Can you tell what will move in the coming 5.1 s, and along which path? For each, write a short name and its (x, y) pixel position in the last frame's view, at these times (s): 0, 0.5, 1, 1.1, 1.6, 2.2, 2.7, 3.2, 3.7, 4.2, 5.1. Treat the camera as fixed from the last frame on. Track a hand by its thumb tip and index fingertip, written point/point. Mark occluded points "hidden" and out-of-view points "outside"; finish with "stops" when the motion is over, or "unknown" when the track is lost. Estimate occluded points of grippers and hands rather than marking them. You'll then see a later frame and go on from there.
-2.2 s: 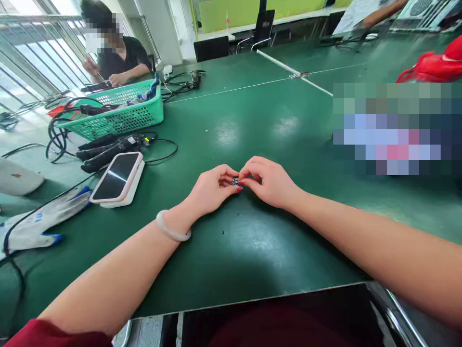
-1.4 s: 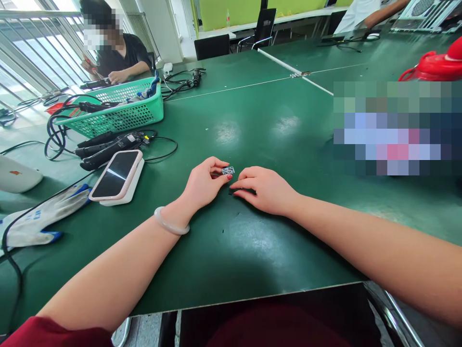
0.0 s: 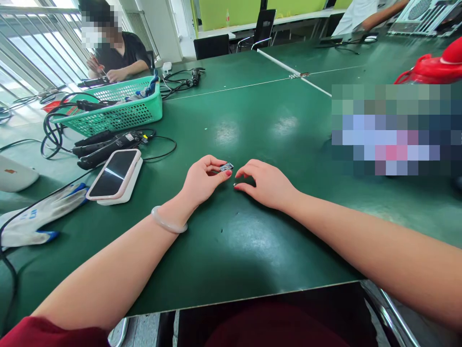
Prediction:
small blue circuit board: (227, 168) (229, 170) (232, 174) (233, 176) (236, 181) (235, 178) (233, 178) hidden hidden hidden hidden
left hand: (235, 173)/(226, 167) (236, 176)/(229, 169) (237, 182)/(231, 174) (238, 184)/(233, 175) (243, 190)/(236, 181) (239, 185)/(236, 175) (239, 179)/(241, 171) (163, 164)/(169, 155) (164, 165)/(169, 160) (167, 166)/(172, 163) (167, 164)/(171, 159)
right hand: (237, 186)/(238, 181) (239, 184)/(239, 189) (248, 184)/(247, 187) (248, 183)/(249, 187) (246, 175)/(243, 181) (244, 176)/(240, 176) (234, 185)/(239, 180) (245, 179)/(245, 181) (247, 180)/(247, 184) stops

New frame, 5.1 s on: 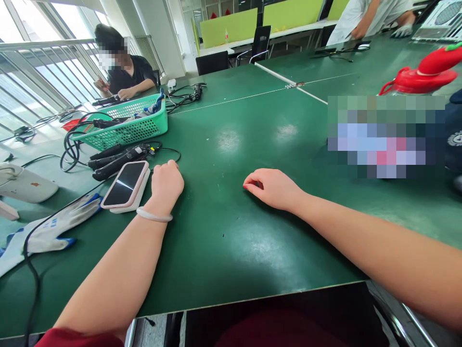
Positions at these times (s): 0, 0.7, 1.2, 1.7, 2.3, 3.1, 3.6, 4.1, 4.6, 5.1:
small blue circuit board: hidden (228, 176) (228, 179) (229, 182) (234, 182) (236, 186) (236, 187) (234, 184) (218, 173) (231, 182)
tiny silver component: hidden hidden (227, 191) (227, 191) (227, 191) (227, 191) (227, 191) (233, 192) (238, 192) (243, 193)
left hand: (173, 174)/(176, 169) (225, 173)/(232, 172) (229, 179)/(235, 173) (227, 179)/(234, 180) (234, 188)/(236, 177) (240, 193)/(243, 171) (240, 195)/(243, 169) (233, 190)/(240, 169) (221, 176)/(225, 169) (231, 185)/(236, 177)
right hand: (246, 186)/(247, 191) (245, 190)/(244, 191) (237, 195)/(231, 180) (245, 191)/(239, 193) (243, 187)/(244, 182) (240, 185)/(242, 177) (241, 187)/(240, 178) (241, 185)/(234, 177) (238, 198)/(228, 199) (245, 188)/(238, 190)

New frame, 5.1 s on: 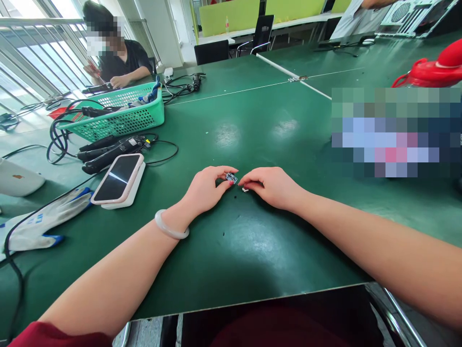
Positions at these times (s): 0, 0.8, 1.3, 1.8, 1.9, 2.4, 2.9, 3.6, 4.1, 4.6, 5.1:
small blue circuit board: (231, 178) (231, 180) (231, 180) (231, 182) (233, 182) (236, 187) (229, 177) (230, 179) (230, 179) (230, 179) (234, 183)
left hand: (231, 182)/(237, 172) (231, 184)/(234, 175) (232, 184)/(234, 177) (233, 187)/(233, 179) (235, 188)/(233, 181) (243, 195)/(238, 185) (234, 184)/(230, 177) (233, 186)/(230, 178) (234, 185)/(230, 178) (234, 186)/(230, 178) (242, 191)/(235, 183)
right hand: (246, 184)/(238, 186) (252, 182)/(244, 189) (248, 186)/(249, 191) (250, 181)/(251, 187) (249, 181)/(249, 187) (243, 186)/(243, 189) (244, 183)/(240, 184) (242, 182)/(238, 182) (242, 181)/(242, 186) (244, 181)/(242, 187) (239, 181)/(237, 185)

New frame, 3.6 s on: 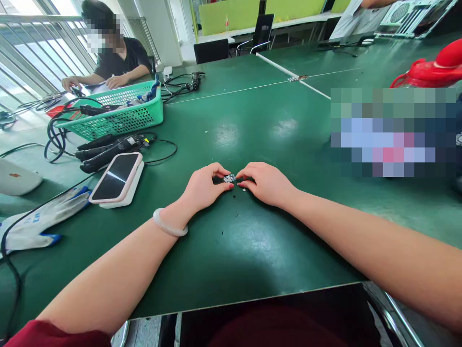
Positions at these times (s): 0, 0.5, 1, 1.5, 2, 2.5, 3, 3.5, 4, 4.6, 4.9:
small blue circuit board: (229, 178) (229, 178) (228, 179) (233, 183) (236, 183) (236, 184) (221, 165) (225, 171) (231, 176) stops
left hand: (232, 185)/(229, 177) (233, 185)/(229, 178) (233, 185)/(229, 177) (241, 190)/(234, 182) (240, 193)/(235, 183) (241, 195)/(235, 184) (228, 168)/(221, 164) (232, 176)/(224, 170) (236, 184)/(230, 177) (237, 184)/(230, 177) (241, 187)/(231, 179)
right hand: (240, 181)/(237, 182) (241, 180)/(241, 185) (243, 180)/(241, 186) (238, 180)/(236, 185) (237, 186)/(238, 181) (237, 189)/(240, 181) (236, 196)/(233, 193) (240, 192)/(236, 194) (244, 184)/(243, 184) (246, 183)/(245, 184) (243, 180)/(238, 182)

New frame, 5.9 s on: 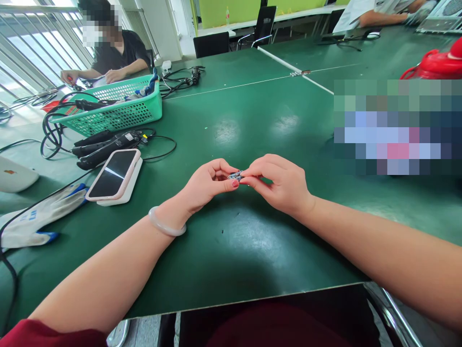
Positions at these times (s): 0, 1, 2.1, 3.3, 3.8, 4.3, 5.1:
left hand: (242, 186)/(234, 176) (240, 180)/(231, 173) (244, 193)/(236, 183) (230, 177)/(235, 170) unknown
right hand: (242, 178)/(241, 179) (252, 183)/(246, 175) (245, 179)/(240, 184) (237, 181)/(243, 177) (248, 169)/(252, 172) (249, 167)/(253, 174) (249, 167)/(252, 176)

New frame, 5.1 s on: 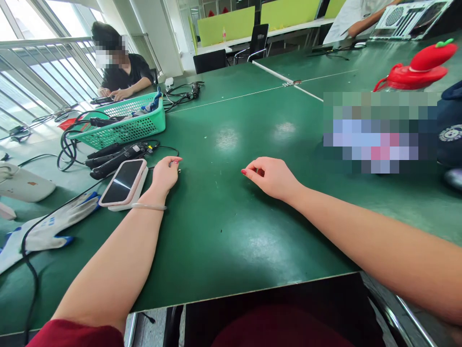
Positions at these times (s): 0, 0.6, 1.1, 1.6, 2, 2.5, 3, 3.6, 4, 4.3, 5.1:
small blue circuit board: hidden hidden (216, 171) (220, 172) (224, 174) (226, 176) (230, 179) (234, 181) (235, 182) (235, 180) (226, 176)
left hand: (177, 162)/(182, 160) (224, 167)/(230, 168) (216, 171)/(225, 167) (220, 176)/(226, 165) (227, 180)/(229, 168) (229, 181)/(229, 171) (233, 185)/(234, 173) (239, 190)/(239, 177) (238, 189)/(241, 177) (236, 187)/(240, 177) (229, 178)/(234, 171)
right hand: (244, 171)/(248, 179) (233, 191)/(229, 183) (234, 190)/(228, 183) (237, 188)/(235, 192) (246, 176)/(233, 178) (245, 176)/(244, 171) (241, 179)/(243, 177) (239, 180)/(241, 175) (238, 181)/(240, 173) (239, 182)/(237, 169) (247, 178)/(244, 183)

